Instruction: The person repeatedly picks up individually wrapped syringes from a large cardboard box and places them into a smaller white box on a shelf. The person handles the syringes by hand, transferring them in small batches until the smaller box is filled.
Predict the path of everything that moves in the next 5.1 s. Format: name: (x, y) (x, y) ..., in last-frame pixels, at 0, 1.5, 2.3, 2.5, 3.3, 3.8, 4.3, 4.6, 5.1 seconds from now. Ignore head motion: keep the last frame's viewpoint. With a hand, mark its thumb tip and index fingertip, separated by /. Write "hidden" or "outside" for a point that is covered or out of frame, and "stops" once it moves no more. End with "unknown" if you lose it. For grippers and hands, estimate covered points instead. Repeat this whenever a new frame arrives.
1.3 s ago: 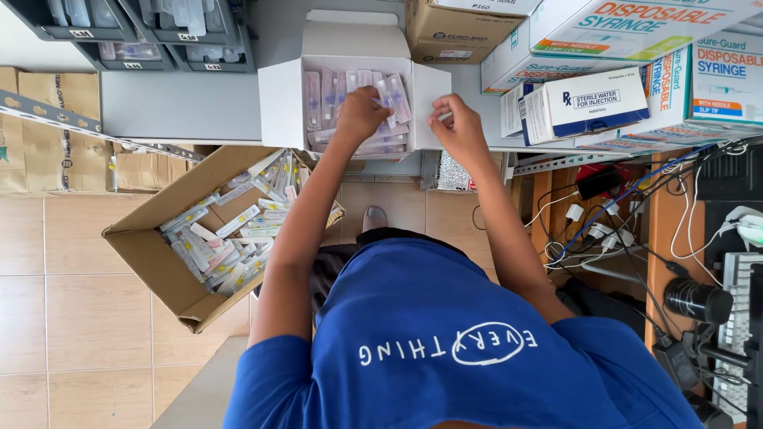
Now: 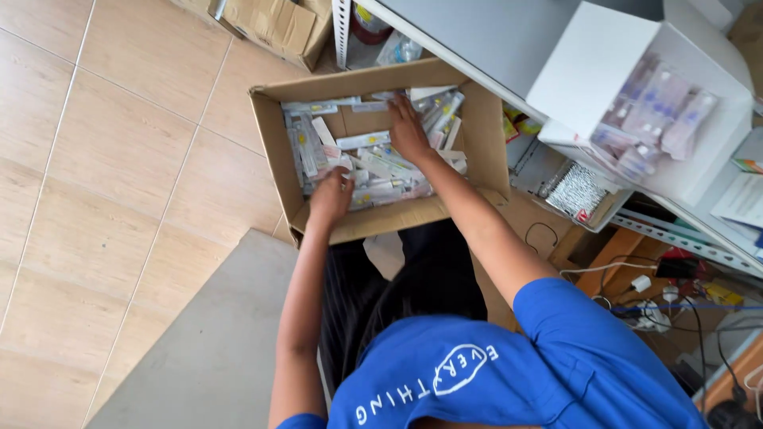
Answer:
bunch of wrapped purple syringes: hidden (446, 90) (431, 183) (532, 190) (668, 63) (685, 96) (694, 124) stops
wrapped purple syringe: hidden hidden (389, 217) (457, 196) (576, 190) (700, 145) (706, 70) hidden hidden
left hand: (352, 177)/(346, 172) (408, 110)/(410, 100) (380, 236)/(371, 235) (444, 216)/(432, 212) (570, 212)/(555, 209) (678, 173)/(656, 165) (700, 107)/(686, 81) (631, 219)/(621, 208) (396, 240)/(374, 224)
right hand: (396, 127)/(390, 102) (439, 88)/(446, 75) (424, 205)/(439, 189) (525, 211)/(540, 199) (674, 75)/(688, 76) (738, 78)/(725, 93) outside (699, 155)/(683, 160) (432, 130)/(420, 96)

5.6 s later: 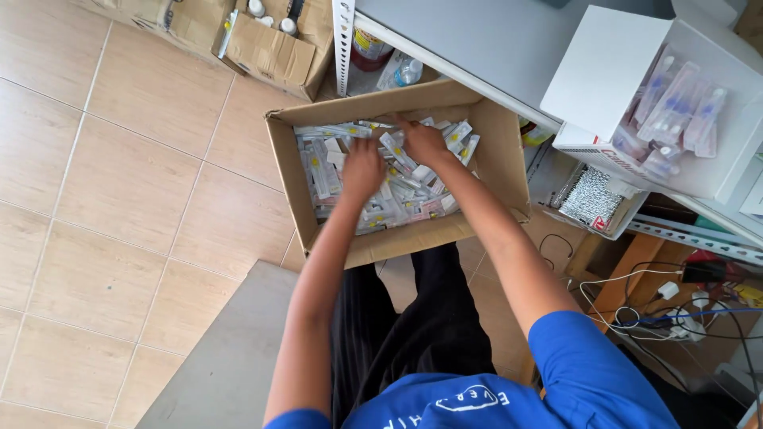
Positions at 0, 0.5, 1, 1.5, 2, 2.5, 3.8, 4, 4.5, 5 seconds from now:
wrapped purple syringe: hidden hidden (460, 215) (726, 111) (707, 126) stops
wrapped pinkish syringe: hidden hidden (383, 205) (491, 175) (739, 99) (762, 67) hidden hidden hidden hidden
left hand: (380, 157)/(375, 138) (375, 162)/(366, 138) (384, 205)/(382, 200) (485, 188)/(476, 184) (736, 126)/(711, 99) (749, 101)/(738, 76) (322, 150)/(314, 141) (315, 142)/(305, 106) (374, 188)/(362, 163) (390, 160)/(393, 142)
right hand: (408, 143)/(397, 112) (389, 158)/(392, 142) (468, 235)/(472, 224) outside outside (734, 204)/(745, 184) (417, 142)/(413, 122) (411, 146)/(406, 122) (423, 116)/(419, 107) (452, 137)/(450, 129)

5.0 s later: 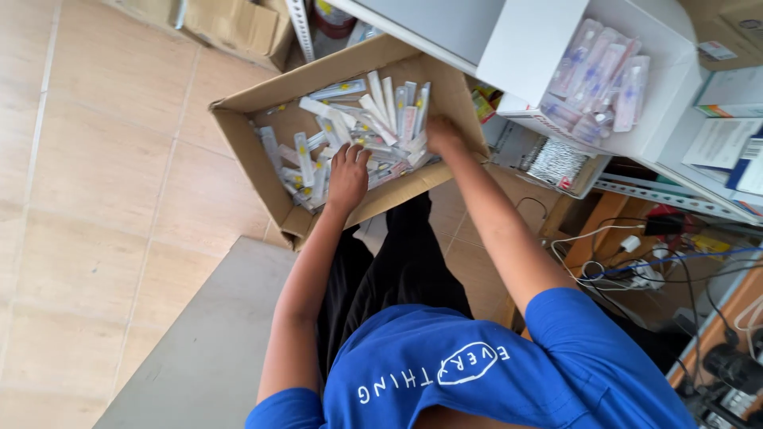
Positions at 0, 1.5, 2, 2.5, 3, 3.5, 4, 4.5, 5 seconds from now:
wrapped purple syringe: hidden (612, 161) (686, 146) hidden hidden hidden hidden hidden hidden
small bunch of wrapped purple syringes: hidden hidden hidden hidden hidden hidden (337, 214) (304, 184) (376, 189)
left hand: (363, 168)/(366, 150) (636, 155)/(616, 152) (723, 117)/(713, 86) (391, 267)/(358, 241) (316, 254)/(319, 250) (266, 211)/(214, 197) (269, 211)/(265, 189) (263, 217)/(253, 198) (267, 215)/(256, 195)
right hand: (429, 136)/(427, 128) (707, 125)/(726, 123) (727, 221)/(739, 205) (436, 225)/(429, 219) (346, 179)/(347, 153) (316, 213)/(298, 210) (349, 203)/(348, 197) (310, 194)/(291, 168) (374, 195)/(376, 184)

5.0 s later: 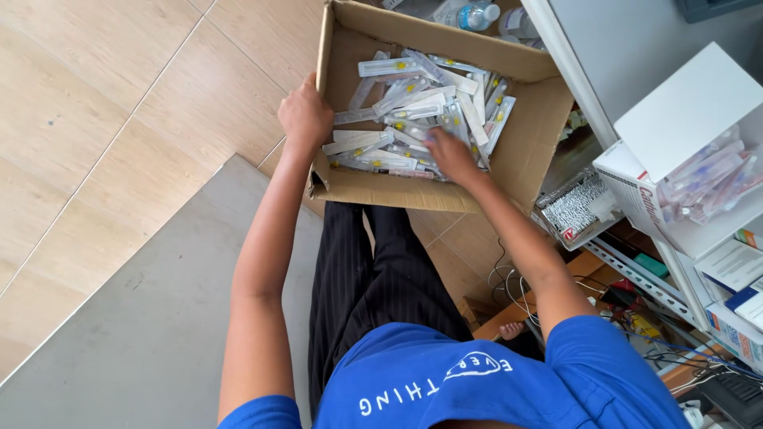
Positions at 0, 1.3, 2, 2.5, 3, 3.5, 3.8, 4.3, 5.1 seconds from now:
small bunch of wrapped purple syringes: (429, 138) (692, 264) (690, 241) (698, 239) hidden hidden hidden hidden hidden
left hand: (316, 102)/(314, 74) (642, 262)/(664, 254) (580, 238)/(584, 231) (476, 244)/(471, 227) (364, 215)/(360, 199) (342, 203)/(355, 181) (347, 207)/(358, 182) (359, 195)/(364, 174) (372, 197)/(366, 181)
right hand: (425, 143)/(432, 133) (676, 275)/(710, 273) (689, 257)/(705, 252) (684, 242)/(700, 231) (416, 175)/(405, 169) (439, 95)/(424, 80) (412, 132)/(409, 122) (513, 194)/(521, 178) (520, 186)/(516, 178)

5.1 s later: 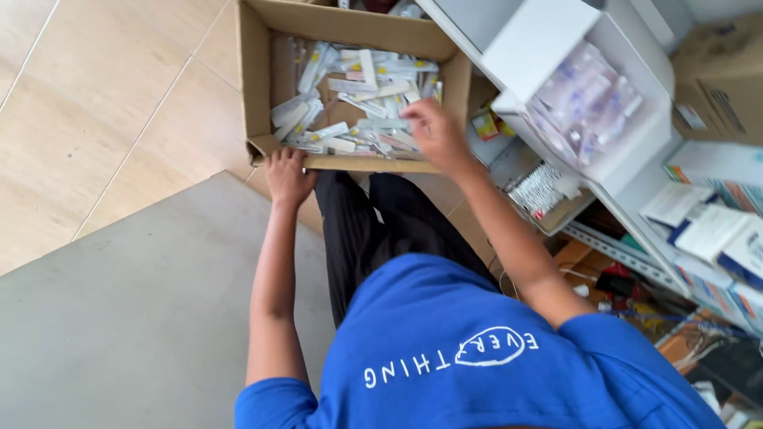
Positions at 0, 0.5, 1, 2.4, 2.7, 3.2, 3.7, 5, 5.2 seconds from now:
wrapped purple syringe: hidden (343, 108) (622, 151) hidden hidden hidden hidden hidden hidden
wrapped purple syringe: hidden hidden hidden hidden (315, 89) (370, 112) (385, 96) (601, 44) hidden
left hand: (313, 171)/(305, 157) (307, 173)/(301, 154) (320, 166)/(323, 151) (308, 156)/(316, 147) (302, 152)/(313, 141) (297, 146)/(312, 137) (315, 157)/(320, 144) (320, 136)/(315, 124) (306, 135)/(304, 123)
right hand: (412, 122)/(405, 115) (342, 125)/(343, 122) (615, 154)/(620, 157) (321, 68)/(306, 64) (330, 93)/(316, 82) (361, 109)/(371, 102) (380, 97)/(390, 96) (585, 49)/(595, 38) (397, 94)/(393, 91)

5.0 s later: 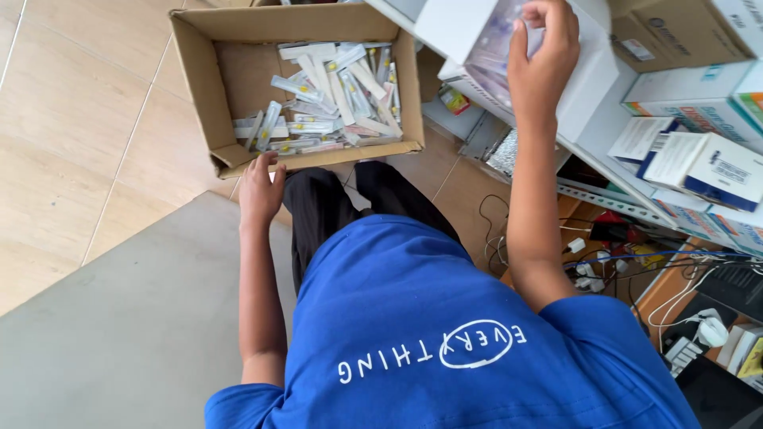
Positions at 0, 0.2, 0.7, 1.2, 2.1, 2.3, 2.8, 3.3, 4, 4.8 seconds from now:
bunch of wrapped purple syringes: hidden hidden (343, 106) (327, 97) (324, 129) (387, 111) (549, 26) (558, 7) (596, 66) hidden
wrapped pink syringe: hidden hidden hidden hidden (245, 163) (288, 122) (403, 110) (395, 113) stops
left hand: (282, 166)/(274, 156) (268, 168)/(264, 156) (279, 136)/(284, 123) (310, 163)/(307, 153) (233, 150)/(239, 159) (280, 122)/(296, 134) (435, 128)/(438, 131) (425, 134)/(429, 135) (468, 147)/(474, 139) (262, 139)/(259, 131)
right hand: (509, 29)/(515, 17) (346, 110)/(342, 107) (346, 108)/(340, 101) (326, 101)/(333, 92) (326, 143)/(322, 136) (390, 130)/(400, 116) (532, 26)/(556, 24) (546, 7)/(569, 18) (571, 77)/(597, 73) (347, 151)/(336, 145)

